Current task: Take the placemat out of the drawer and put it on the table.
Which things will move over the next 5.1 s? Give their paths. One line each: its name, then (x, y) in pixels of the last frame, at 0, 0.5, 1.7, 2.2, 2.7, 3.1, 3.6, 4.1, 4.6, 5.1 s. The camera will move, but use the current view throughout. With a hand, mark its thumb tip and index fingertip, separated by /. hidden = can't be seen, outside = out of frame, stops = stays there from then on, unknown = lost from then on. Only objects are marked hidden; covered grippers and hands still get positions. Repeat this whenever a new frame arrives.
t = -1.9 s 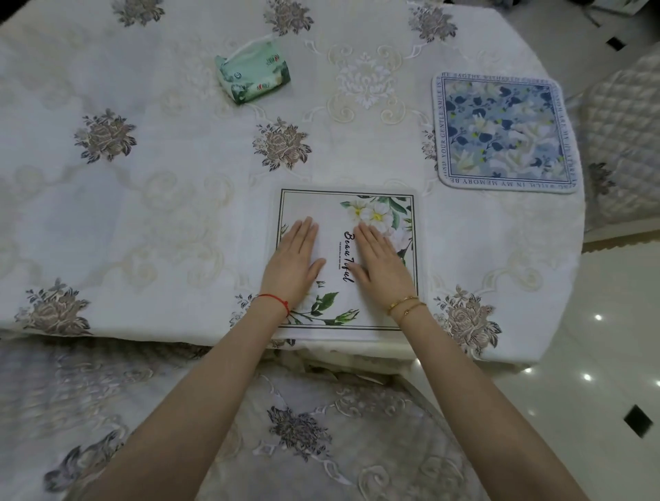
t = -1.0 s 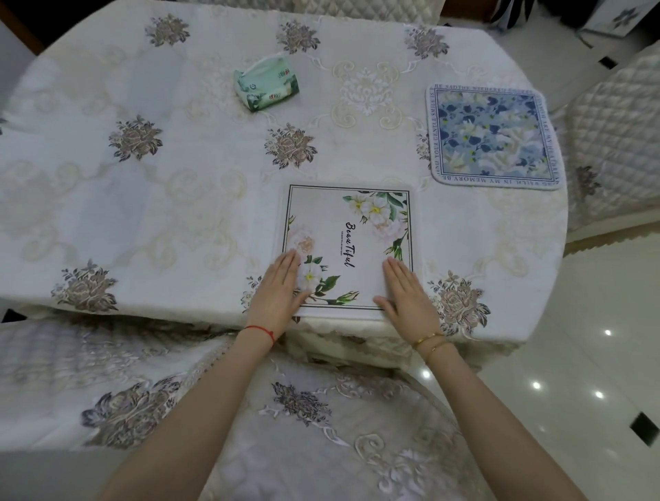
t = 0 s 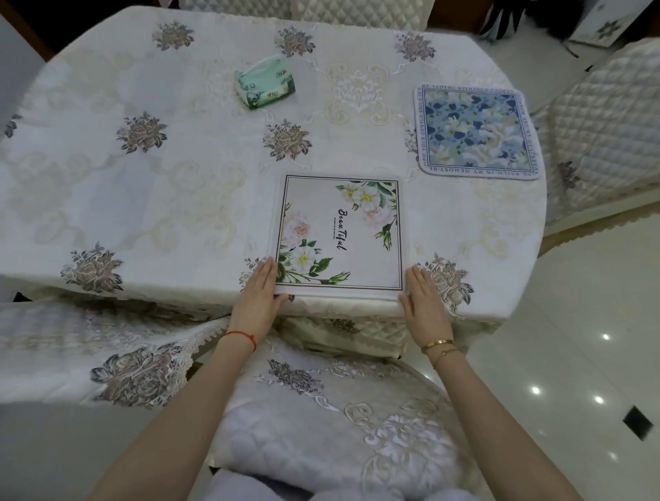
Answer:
left hand: (288, 292)/(272, 260) (302, 319)/(298, 292) (561, 480)/(570, 452) outside outside outside outside outside outside outside
right hand: (402, 291)/(408, 269) (429, 336)/(435, 311) outside outside outside outside outside outside outside outside

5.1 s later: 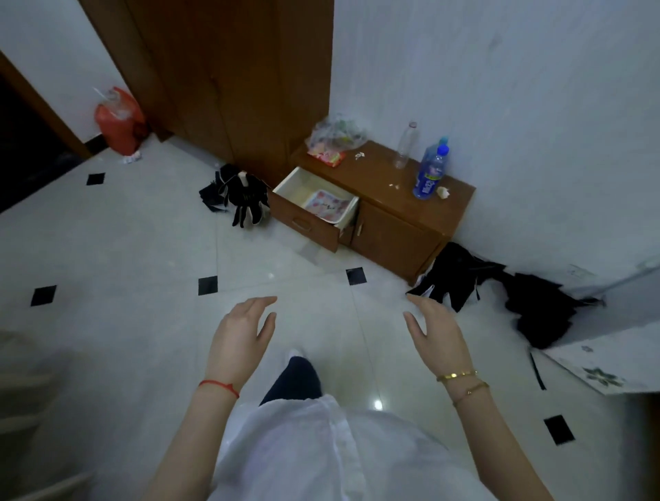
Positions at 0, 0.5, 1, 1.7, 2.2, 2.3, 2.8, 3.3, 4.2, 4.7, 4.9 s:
pink rose-patterned placemat: (326, 206) (326, 206) (326, 206) (326, 206) (326, 206) (326, 206) (323, 208) (319, 198) (332, 130) (342, 151) (350, 180)
left hand: (271, 317)/(272, 302) (240, 153)/(243, 144) (261, 105)/(265, 99) (283, 125)/(288, 122) (299, 180)/(301, 179) (300, 189)/(300, 189) (298, 208)/(293, 210) (294, 192)/(294, 191) (295, 115)/(304, 110) (310, 125)/(320, 119) (327, 145)/(340, 142)
right hand: (406, 316)/(409, 299) (344, 165)/(347, 157) (339, 136)/(342, 132) (340, 155)/(346, 155) (344, 198)/(350, 196) (342, 202)/(348, 200) (339, 210)/(348, 205) (341, 205)/(342, 201) (344, 155)/(356, 149) (337, 185)/(352, 182) (332, 215)/(347, 218)

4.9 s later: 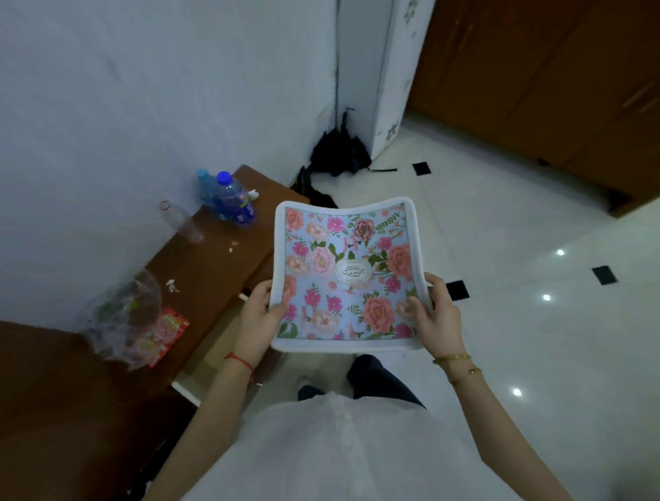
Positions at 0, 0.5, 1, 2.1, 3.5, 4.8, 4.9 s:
pink rose-patterned placemat: (348, 276) (559, 269) outside outside hidden hidden hidden
left hand: (287, 306)/(286, 287) (489, 261)/(496, 242) outside outside unknown
right hand: (414, 299)/(420, 280) (620, 324)/(641, 312) outside outside unknown

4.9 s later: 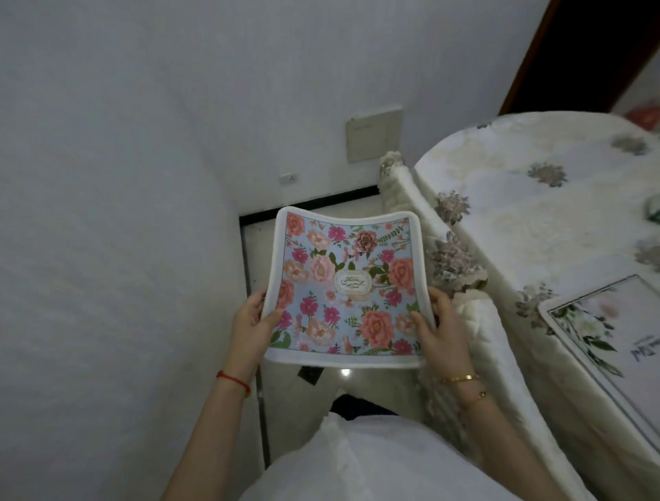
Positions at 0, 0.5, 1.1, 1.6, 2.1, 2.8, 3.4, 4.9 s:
pink rose-patterned placemat: (348, 288) (428, 194) (497, 193) (495, 213) stops
left hand: (285, 309)/(283, 290) (376, 173)/(382, 160) (462, 156)/(473, 149) (463, 174)/(470, 170) (471, 169)/(474, 163) (519, 184)/(531, 177) (502, 188)/(516, 177) (461, 201)/(475, 190)
right hand: (412, 312)/(420, 291) (471, 215)/(486, 204) (520, 206)/(536, 205) (512, 224)/(525, 228) (515, 230)/(536, 233) (523, 195)/(545, 193) (518, 197)/(541, 196) (476, 209)/(502, 215)

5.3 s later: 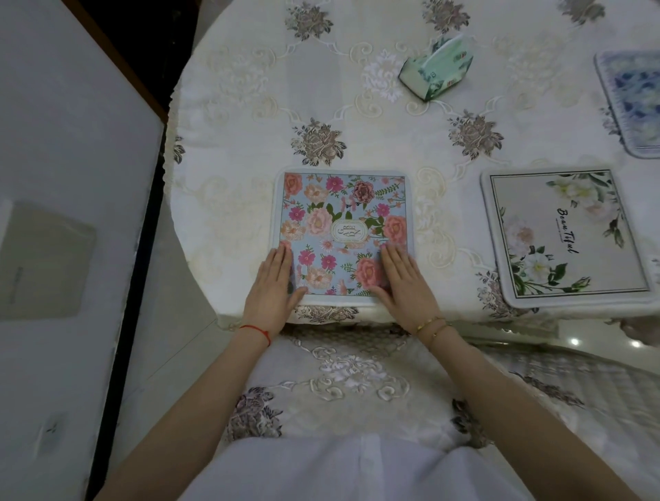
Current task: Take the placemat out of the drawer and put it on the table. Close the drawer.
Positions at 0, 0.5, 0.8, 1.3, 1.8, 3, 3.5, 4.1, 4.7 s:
left hand: (307, 285)/(285, 247) (308, 275)/(287, 237) (309, 234)/(294, 202) (320, 206)/(303, 173) (325, 262)/(308, 225) (423, 325)/(424, 300) outside outside outside
right hand: (372, 284)/(386, 247) (378, 280)/(391, 243) (359, 224)/(369, 193) (353, 206)/(365, 173) (352, 257)/(371, 223) (559, 387)/(572, 363) outside outside outside

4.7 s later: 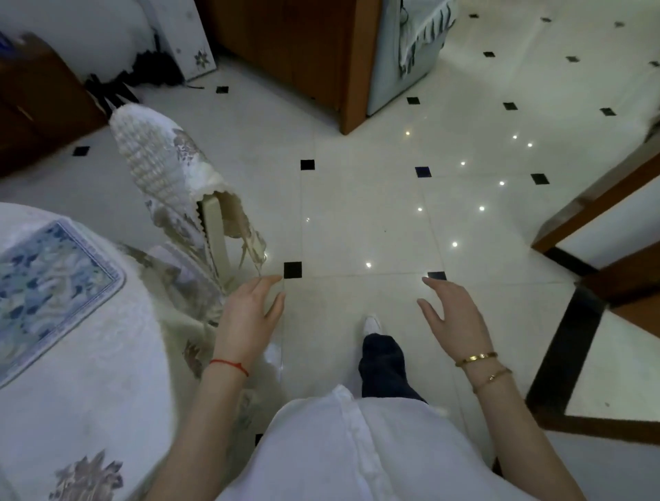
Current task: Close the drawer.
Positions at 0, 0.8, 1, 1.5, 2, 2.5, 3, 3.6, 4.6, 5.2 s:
left hand: (280, 296)/(277, 278) (222, 107)/(214, 103) (180, 73)/(172, 71) (95, 35)/(90, 40) outside outside outside outside outside outside
right hand: (423, 303)/(428, 283) (294, 82)/(290, 75) (250, 50)/(245, 44) (163, 15)/(159, 11) outside outside outside outside outside outside

